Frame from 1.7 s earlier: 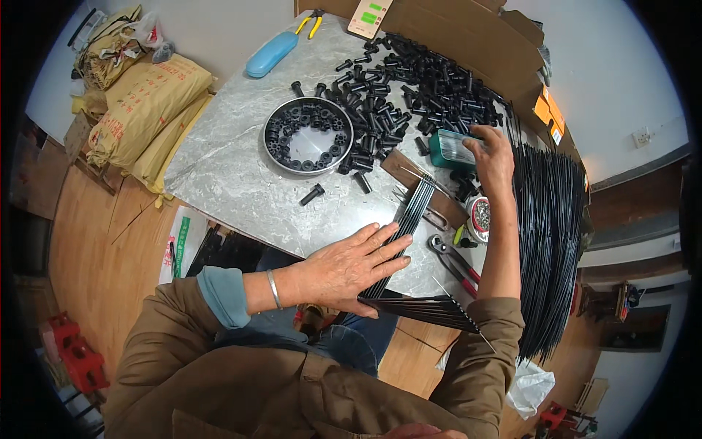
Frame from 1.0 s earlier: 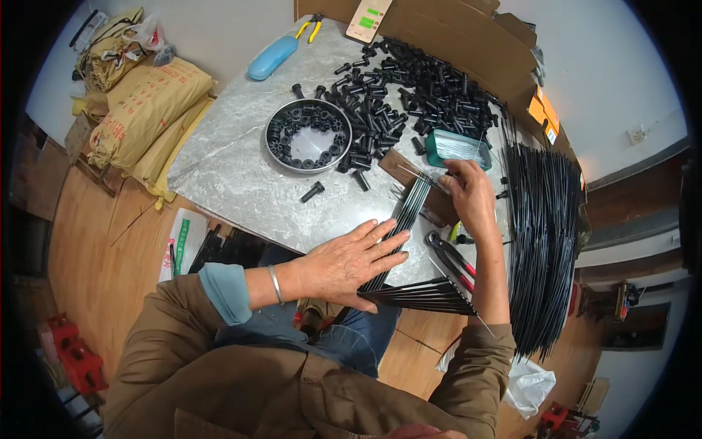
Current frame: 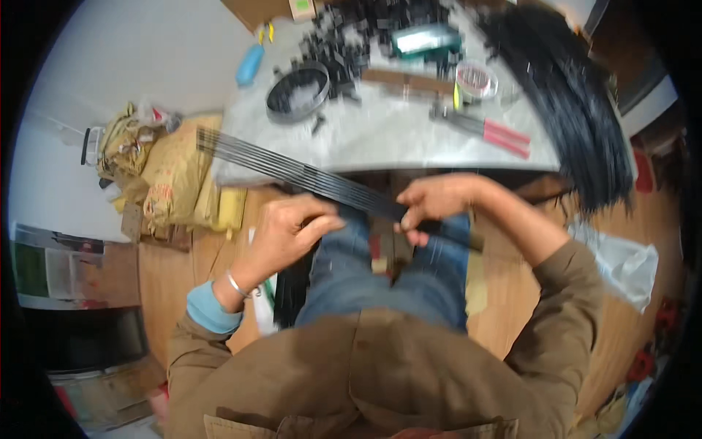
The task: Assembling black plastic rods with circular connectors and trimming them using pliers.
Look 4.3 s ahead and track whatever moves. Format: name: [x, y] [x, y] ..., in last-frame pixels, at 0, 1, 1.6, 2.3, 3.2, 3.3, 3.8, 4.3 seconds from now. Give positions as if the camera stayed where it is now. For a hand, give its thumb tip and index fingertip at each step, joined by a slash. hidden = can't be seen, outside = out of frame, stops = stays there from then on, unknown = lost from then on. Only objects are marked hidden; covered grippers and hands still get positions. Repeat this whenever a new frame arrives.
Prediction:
bundle of black rods threaded with wire: [351, 194] [417, 171] [386, 207] [397, 268] [399, 272] [400, 270] [408, 239] [427, 224]
left hand: [339, 220]/[336, 210] [412, 187]/[418, 193] [379, 206]/[391, 200] [414, 210]/[426, 214] [411, 227]/[420, 214] [410, 225]/[420, 211] [352, 10]/[356, 16] [380, 11]/[366, 12]
right hand: [403, 228]/[401, 231] [385, 250]/[385, 244] [381, 295]/[386, 288] [513, 203]/[471, 161] [429, 259]/[414, 247] [407, 242]/[396, 224] [411, 212]/[401, 209] [429, 207]/[419, 206]

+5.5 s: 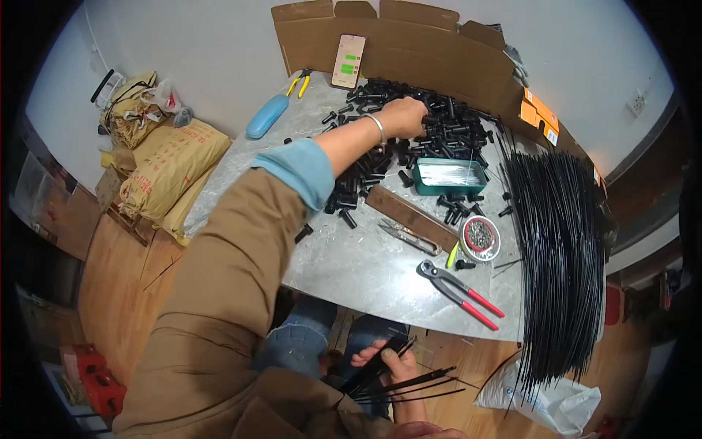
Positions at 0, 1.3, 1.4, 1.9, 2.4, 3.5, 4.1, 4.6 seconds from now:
bundle of black rods threaded with wire: [373, 369] [325, 387] [323, 387] [324, 389] [327, 390] [327, 390] [328, 384] [330, 379]
black plastic tubular connector: hidden [325, 308] [322, 306] [324, 311] [325, 312] [327, 311] [318, 322] [316, 320]
left hand: [423, 136]/[420, 125] [345, 327]/[357, 319] [344, 326]/[354, 319] [345, 331]/[357, 321] [348, 330]/[360, 322] [350, 332]/[355, 323] [337, 340]/[342, 328] [337, 340]/[342, 324]
right hand: [384, 351]/[374, 344] [340, 358]/[334, 351] [330, 357]/[326, 350] [338, 361]/[335, 350] [342, 359]/[336, 353] [343, 356]/[339, 348] [338, 355]/[340, 346] [329, 355]/[330, 351]

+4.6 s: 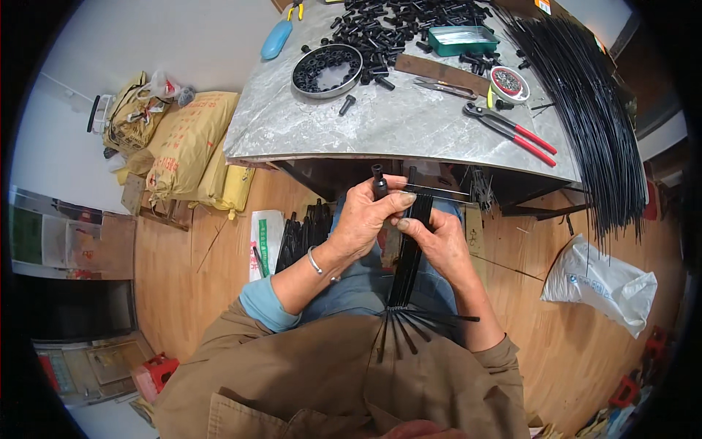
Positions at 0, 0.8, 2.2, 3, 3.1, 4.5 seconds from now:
bundle of black rods threaded with wire: [409, 250] [405, 254] [408, 258] [401, 264] stops
black plastic tubular connector: [380, 184] [378, 188] [376, 193] [372, 197] [368, 194] [400, 159]
left hand: [407, 198]/[407, 184] [403, 201]/[411, 189] [399, 202]/[406, 192] [396, 202]/[403, 197] [393, 199]/[400, 193] [402, 151]/[416, 155]
right hand: [402, 222]/[401, 222] [404, 223]/[394, 230] [406, 224]/[397, 225] [397, 220]/[403, 200] [397, 219]/[403, 199] [402, 216]/[402, 207]

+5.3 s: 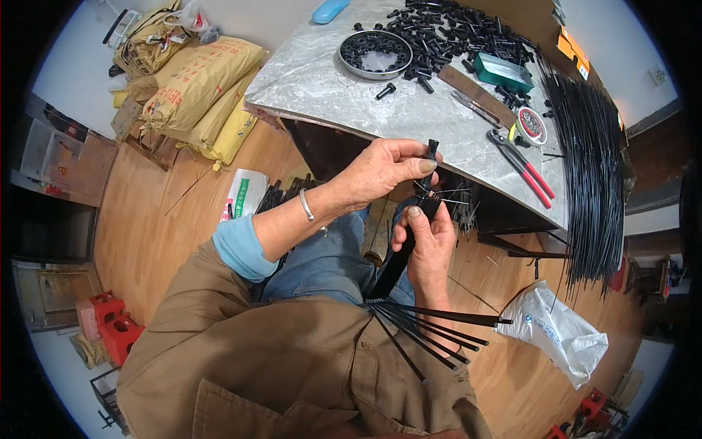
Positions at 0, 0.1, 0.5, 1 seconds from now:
left hand: [432, 165]/[441, 161] [431, 164]/[440, 163] [424, 158]/[437, 162] [418, 207]/[423, 185]

